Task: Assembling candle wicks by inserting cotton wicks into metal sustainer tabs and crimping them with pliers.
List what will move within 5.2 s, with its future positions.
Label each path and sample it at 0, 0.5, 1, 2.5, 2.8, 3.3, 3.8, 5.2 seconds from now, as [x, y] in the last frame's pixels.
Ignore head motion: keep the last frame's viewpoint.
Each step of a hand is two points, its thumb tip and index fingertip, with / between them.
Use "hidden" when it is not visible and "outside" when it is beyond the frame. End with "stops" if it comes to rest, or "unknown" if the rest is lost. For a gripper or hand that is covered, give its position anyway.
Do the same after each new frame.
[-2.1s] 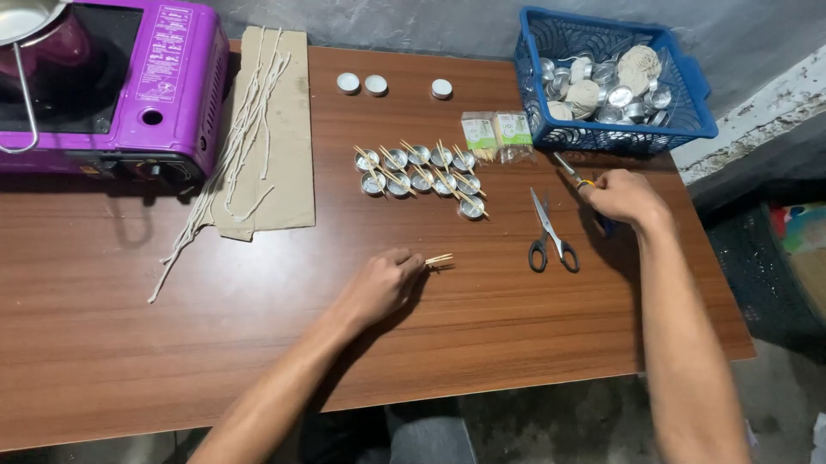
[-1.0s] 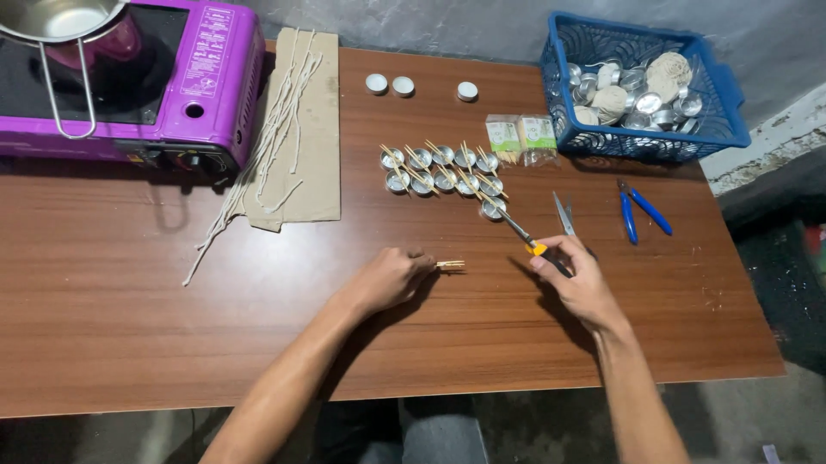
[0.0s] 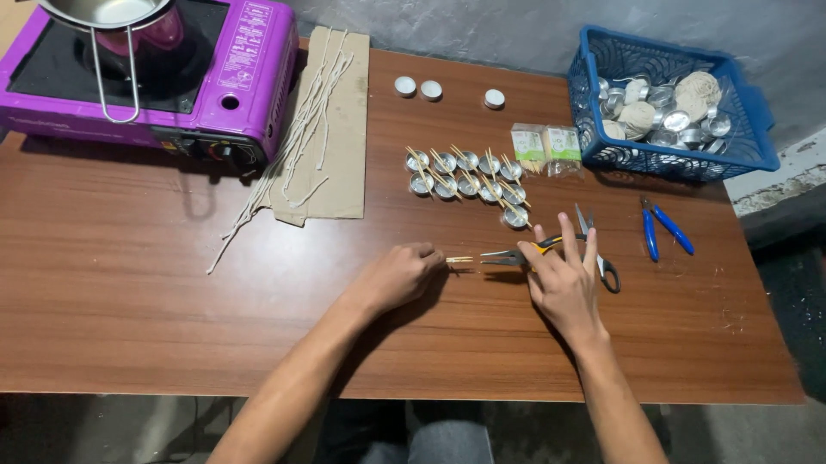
yellow and black needle-nose pliers: [532, 253] [524, 261] [525, 261] [523, 267] [522, 270] [525, 273] [529, 276] [531, 278]
toothpick pair with wick: [454, 260] [464, 264] [466, 264] [469, 270] [468, 272] [469, 272] [474, 276] [475, 281]
left hand: [434, 272]/[440, 266] [442, 271]/[448, 266] [440, 271]/[451, 264] [450, 273]/[454, 271] [451, 277]/[454, 274] [454, 276]/[454, 275] [461, 286]/[467, 286] [462, 279]/[472, 283]
right hand: [536, 266]/[521, 245] [529, 270]/[506, 248] [529, 271]/[505, 247] [533, 275]/[512, 256] [529, 275]/[515, 250] [526, 277]/[532, 255] [526, 272]/[535, 258] [529, 268]/[547, 284]

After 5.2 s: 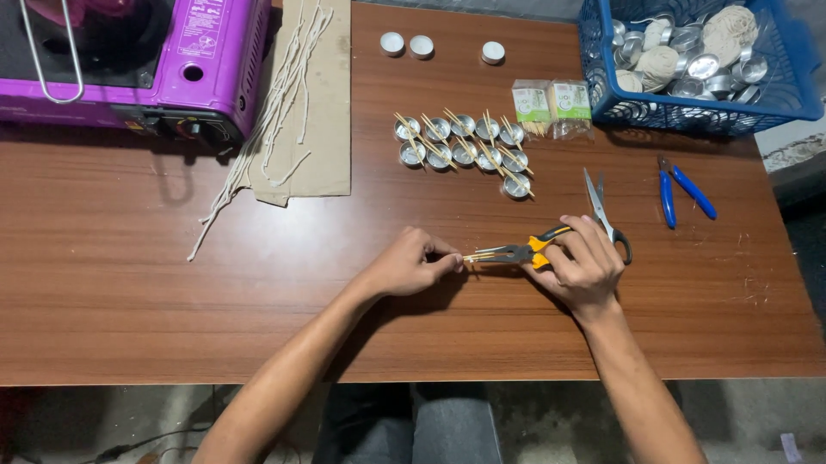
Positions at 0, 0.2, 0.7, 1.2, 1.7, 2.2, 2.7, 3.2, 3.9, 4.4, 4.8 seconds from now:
yellow and black needle-nose pliers: [530, 254] [532, 254] [532, 255] [532, 257] [532, 257] [533, 257] [532, 256] [532, 256] [550, 245] [521, 278] [500, 278]
toothpick pair with wick: [470, 259] [470, 260] [470, 261] [469, 262] [470, 261] [471, 260] [471, 260] [472, 264] [472, 245] [464, 225] [464, 228]
left hand: [455, 258]/[467, 261] [456, 258]/[468, 262] [457, 261]/[469, 263] [455, 260]/[468, 266] [455, 262]/[461, 275] [458, 261]/[463, 274] [457, 263]/[463, 275] [456, 264]/[468, 274] [453, 250]/[469, 248] [453, 232]/[464, 246] [453, 236]/[462, 250]
right hand: [528, 243]/[548, 260] [529, 243]/[551, 261] [527, 245]/[550, 262] [531, 245]/[549, 262] [525, 247]/[531, 231] [521, 250]/[538, 237] [522, 250]/[539, 240] [522, 251]/[534, 237] [540, 245]/[562, 261] [522, 288]/[509, 285] [498, 288]/[497, 305]

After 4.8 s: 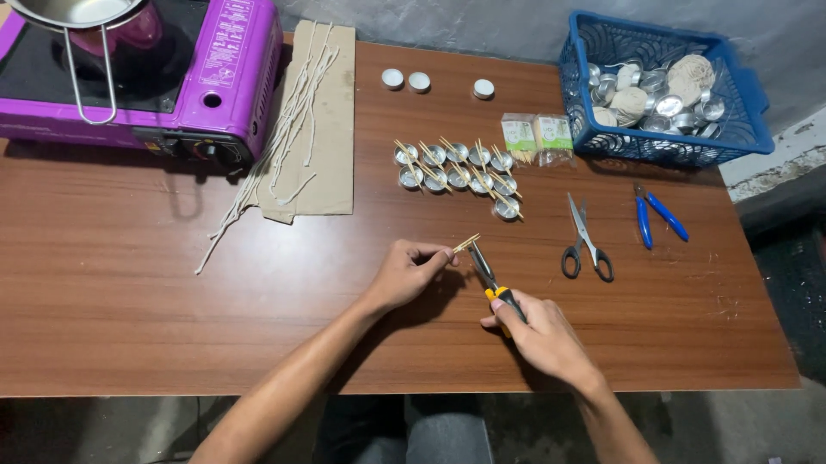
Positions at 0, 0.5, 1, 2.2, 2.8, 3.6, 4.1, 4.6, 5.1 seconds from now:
yellow and black needle-nose pliers: [496, 291] [489, 284] [488, 282] [487, 285] [482, 285] [481, 285] [490, 283] [509, 321] [548, 296]
toothpick pair with wick: [462, 245] [465, 256] [465, 253] [471, 248] [468, 249] [468, 252] [459, 243] [463, 263] [464, 261]
left hand: [452, 252]/[460, 266] [454, 267]/[467, 263] [454, 262]/[466, 260] [459, 240]/[448, 266] [459, 243]/[448, 269] [459, 248]/[447, 271] [444, 238]/[435, 265] [454, 252]/[429, 271] [453, 250]/[430, 270]
right hand: [494, 301]/[493, 317] [492, 298]/[502, 318] [480, 299]/[489, 310] [476, 316]/[481, 307] [477, 319]/[454, 294] [470, 316]/[465, 302] [494, 320]/[456, 294] [531, 359]/[461, 332] [554, 334]/[525, 299]

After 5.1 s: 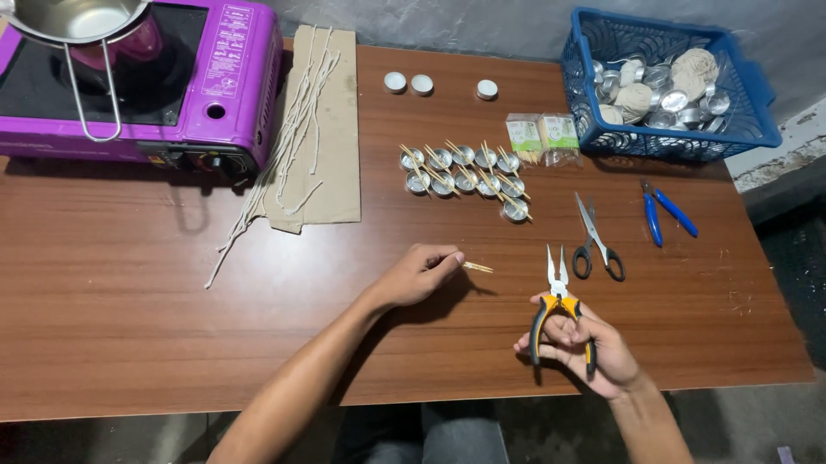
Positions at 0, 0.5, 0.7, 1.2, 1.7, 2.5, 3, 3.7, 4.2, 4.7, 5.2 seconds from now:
yellow and black needle-nose pliers: [559, 298] [573, 293] [534, 288] [522, 283] [521, 288] [523, 292] [526, 293] [526, 293] [528, 294] [530, 293] [533, 290]
left hand: [463, 255]/[439, 276] [460, 255]/[435, 276] [458, 254]/[442, 275] [459, 259]/[448, 282] [461, 263]/[445, 284] [461, 262]/[446, 286] [463, 267]/[449, 287] [463, 268]/[455, 284] [466, 273]/[460, 287] stops
right hand: [566, 336]/[535, 301] [564, 326]/[564, 258] [545, 317]/[532, 260] [539, 300]/[512, 267] [542, 304]/[511, 275] [541, 299]/[524, 272] [531, 296]/[530, 270] [540, 303]/[532, 279] [531, 301]/[530, 275] [534, 299]/[531, 274] [542, 295]/[537, 266]

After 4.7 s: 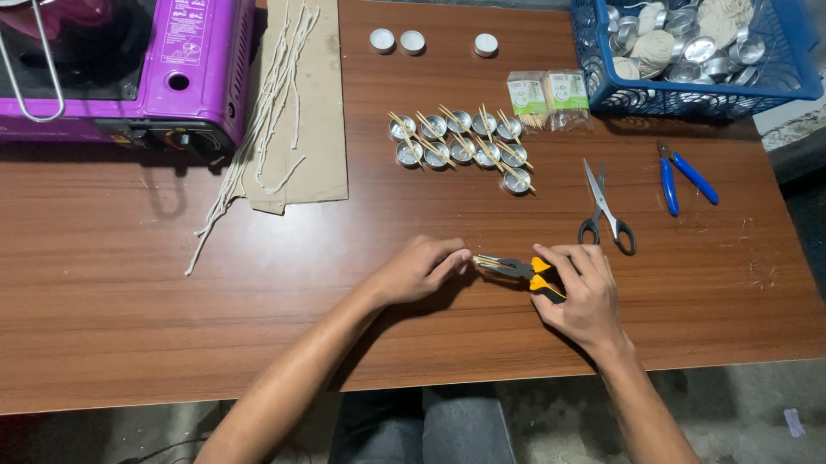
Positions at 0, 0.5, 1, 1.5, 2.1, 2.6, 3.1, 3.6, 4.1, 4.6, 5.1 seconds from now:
right hand: [539, 279]/[536, 252] [548, 274]/[542, 243] [545, 276]/[540, 244] [546, 275]/[545, 249] [542, 270]/[557, 285] [542, 272]/[554, 286] stops

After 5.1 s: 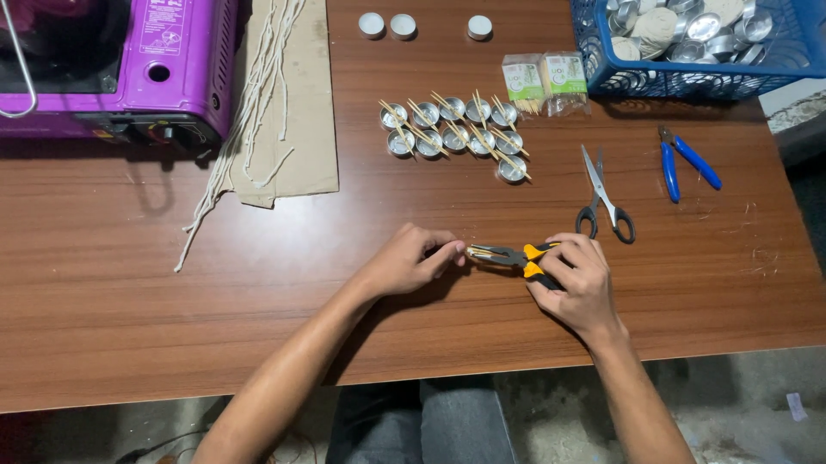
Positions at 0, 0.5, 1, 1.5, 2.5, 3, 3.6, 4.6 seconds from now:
yellow and black needle-nose pliers: [527, 260] [526, 262] [526, 263] [526, 263] [528, 264] [530, 261] [564, 247] [491, 282]
right hand: [537, 265]/[546, 279] [540, 266]/[551, 280] [536, 267]/[529, 247] [539, 265]/[531, 252] [542, 263]/[533, 253] [549, 266]/[533, 247] [562, 267]/[561, 270] [496, 302]/[474, 317]

